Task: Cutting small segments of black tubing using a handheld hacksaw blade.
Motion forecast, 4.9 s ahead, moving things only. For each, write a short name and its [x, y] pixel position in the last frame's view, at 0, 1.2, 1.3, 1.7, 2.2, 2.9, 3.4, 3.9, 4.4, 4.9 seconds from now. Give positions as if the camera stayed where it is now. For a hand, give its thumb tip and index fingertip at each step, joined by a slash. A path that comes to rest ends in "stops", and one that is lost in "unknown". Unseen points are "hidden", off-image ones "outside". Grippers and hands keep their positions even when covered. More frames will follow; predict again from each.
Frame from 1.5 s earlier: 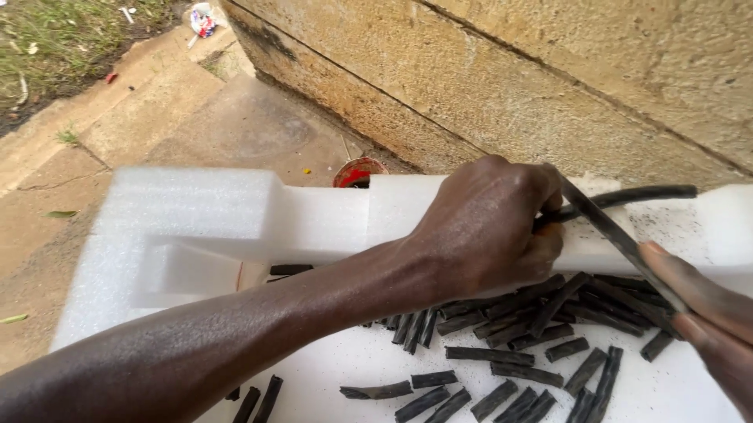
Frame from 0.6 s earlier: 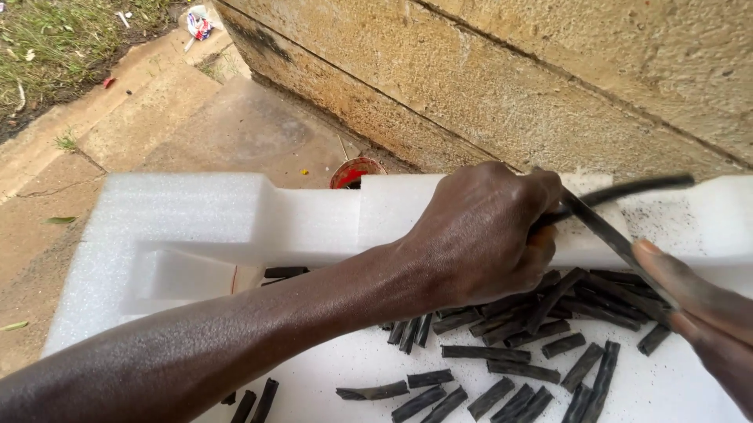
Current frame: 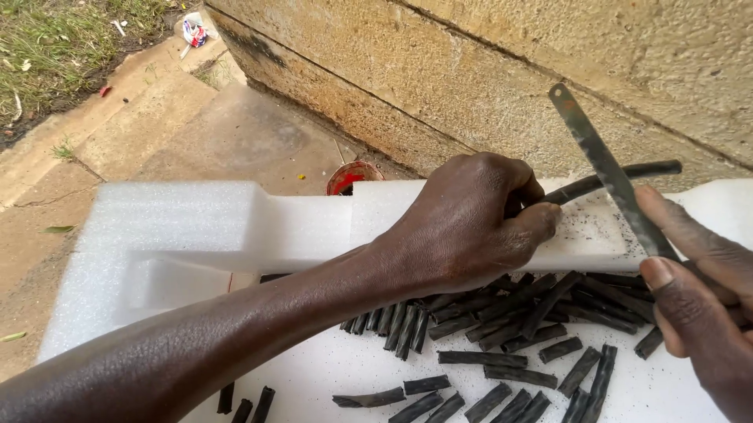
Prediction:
hacksaw blade: [624, 197] [581, 209] [573, 212] [610, 238] [580, 217] [581, 217] [577, 214] [637, 180] [593, 223] [589, 219]
long black tube: [569, 193] [561, 214] [550, 212] [556, 209] [555, 215] [555, 218] [559, 215] [565, 208] [559, 205] [558, 203]
left hand: [555, 212]/[537, 225] [533, 225]/[551, 226] [532, 228]/[544, 234] [535, 226]/[521, 233] [541, 231]/[524, 238] [535, 234]/[523, 239] [535, 230]/[540, 237] [560, 229]/[552, 232] [543, 221]/[529, 232] [543, 217]/[535, 233]
right hand: [651, 267]/[643, 190] [625, 276]/[602, 206] [616, 270]/[598, 198] [658, 310]/[630, 235] [630, 278]/[601, 207] [626, 276]/[603, 206] [619, 276]/[597, 207] [671, 254]/[662, 181] [638, 289]/[611, 214] [628, 294]/[607, 217]

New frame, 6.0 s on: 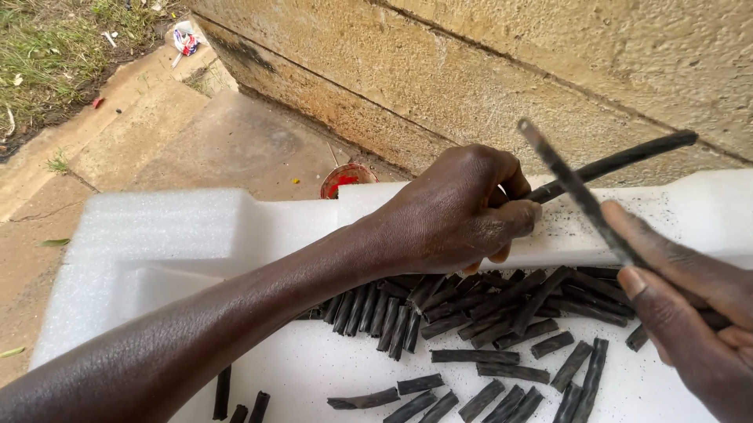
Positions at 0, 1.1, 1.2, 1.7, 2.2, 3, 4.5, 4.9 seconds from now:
hacksaw blade: [591, 208] [581, 220] [583, 220] [564, 193] [583, 223] [571, 221] [556, 205] [582, 218]
long black tube: [551, 190] [538, 193] [539, 193] [544, 199] [543, 204] [541, 205] [542, 210] [538, 195]
left hand: [532, 210]/[518, 226] [529, 205]/[511, 231] [531, 206]/[511, 233] [534, 217]/[514, 240] [534, 215]/[513, 245] [538, 214]/[515, 244] [540, 224]/[501, 260] [537, 200]/[507, 246]
right hand: [634, 278]/[612, 200] [626, 298]/[602, 223] [628, 299]/[604, 225] [599, 261]/[573, 189] [625, 290]/[602, 218] [615, 283]/[597, 212] [597, 273]/[571, 203] [620, 286]/[602, 215]

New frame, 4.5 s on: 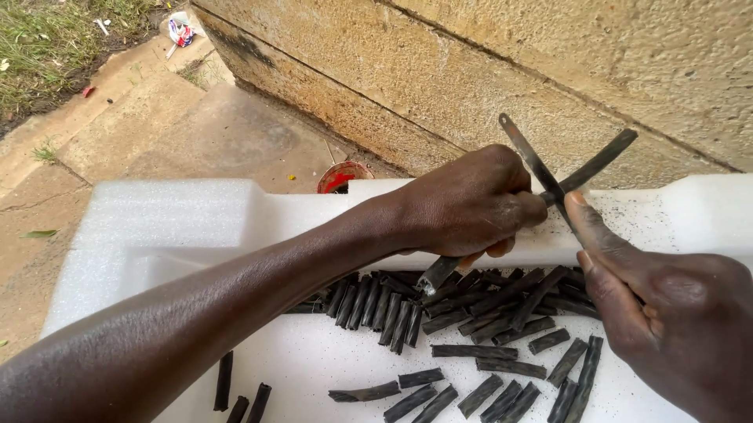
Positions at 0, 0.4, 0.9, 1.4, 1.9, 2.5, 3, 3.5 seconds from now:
hacksaw blade: [558, 194] [582, 207] [589, 202] [567, 208] [558, 209] [565, 217] [556, 204] [543, 190]
long black tube: [546, 197] [543, 182] [554, 189] [571, 189] [555, 180] [551, 177] stops
left hand: [543, 211]/[505, 244] [542, 187]/[511, 231] [560, 207]/[511, 245] [536, 197]/[503, 238] [510, 209]/[506, 198] [513, 199]/[512, 198] [515, 182]/[509, 173] [527, 192]/[514, 188]
right hand: [595, 259]/[572, 192] [616, 272]/[601, 204] [624, 272]/[610, 202] [610, 263]/[589, 197] [593, 260]/[582, 199] [607, 274]/[582, 212] [588, 260]/[570, 197] [581, 249]/[553, 185]

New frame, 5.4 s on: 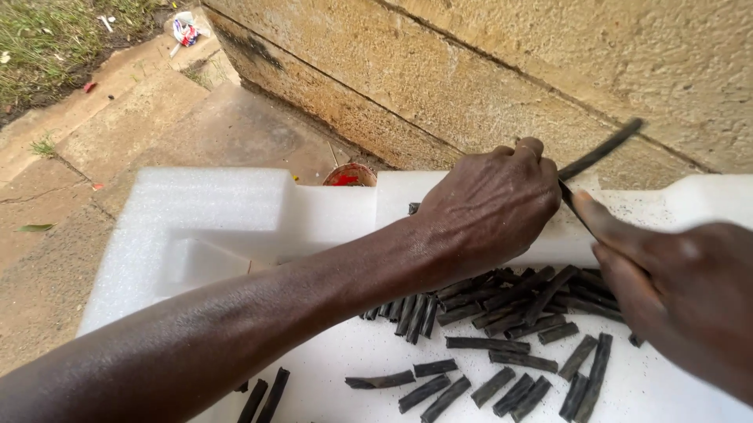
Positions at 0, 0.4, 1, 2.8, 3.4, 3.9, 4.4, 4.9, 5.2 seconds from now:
hacksaw blade: [569, 199] [580, 204] [625, 154] [614, 228] [593, 204] [553, 168] [616, 246] [548, 164] [613, 239]
long black tube: [565, 174] [568, 169] [568, 182] [581, 183] [584, 176] [592, 169] [576, 182] [590, 171] [577, 179]
left hand: [542, 186]/[527, 190] [541, 186]/[525, 190] [546, 213]/[530, 188] [530, 207]/[531, 203] [533, 203]/[529, 200] [526, 202]/[533, 192] [523, 210]/[528, 198] [525, 199]/[531, 187] [522, 208]/[527, 196]
right hand: [615, 250]/[576, 199] [635, 272]/[588, 208] [651, 202]/[633, 131] [662, 293]/[634, 230] [616, 256]/[583, 205] [580, 205]/[553, 214] [671, 331]/[644, 257] [569, 194]/[538, 184] [660, 304]/[631, 236]

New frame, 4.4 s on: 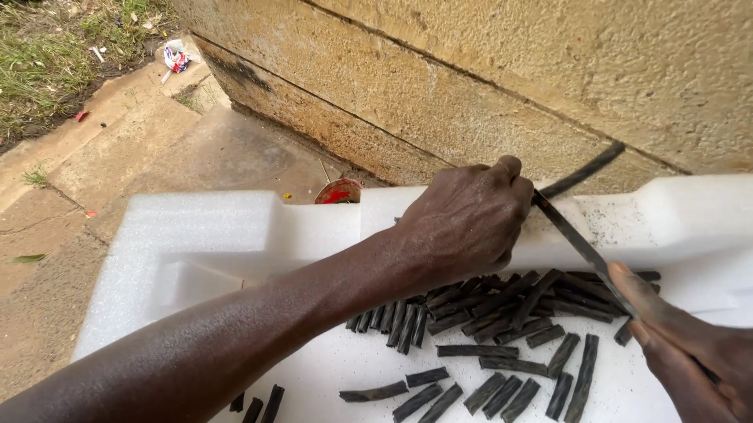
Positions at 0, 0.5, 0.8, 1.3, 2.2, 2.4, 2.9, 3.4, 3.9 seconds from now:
hacksaw blade: [586, 251] [519, 177] [583, 245] [529, 188] [555, 219] [573, 231] [563, 213] [544, 202] [587, 244]
long black tube: [546, 193] [558, 182] [546, 190] [557, 186] [547, 192] [548, 190] [563, 195] [556, 184] [559, 195]
left hand: [500, 221]/[504, 210] [500, 211]/[506, 199] [499, 219]/[502, 208] [500, 219]/[502, 209] [501, 220]/[507, 205] [503, 223]/[509, 205] [534, 215]/[530, 204] [520, 214]/[518, 206] [514, 223]/[518, 211]
right hand: [641, 330]/[611, 260] [540, 205]/[512, 197] [629, 304]/[598, 241] [561, 235]/[530, 183] [589, 264]/[565, 208] [620, 282]/[586, 223] [591, 267]/[575, 213] [582, 234]/[559, 179] [622, 315]/[608, 252]

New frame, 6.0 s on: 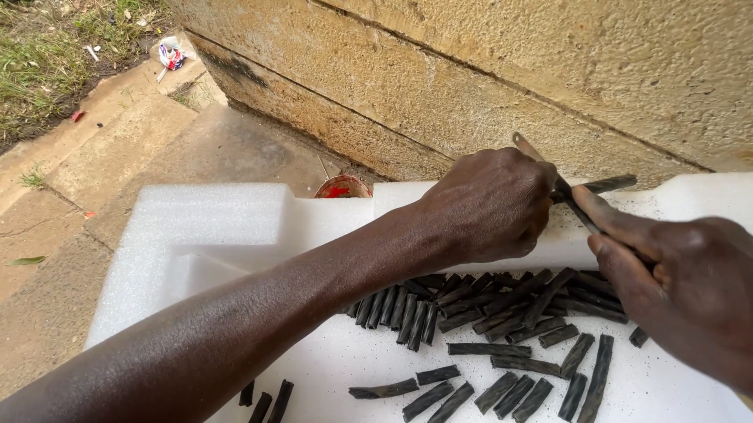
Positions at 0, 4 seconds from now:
left hand: [529, 205]/[525, 208] [539, 188]/[539, 205]
right hand: [605, 245]/[581, 190] [610, 273]/[593, 206]

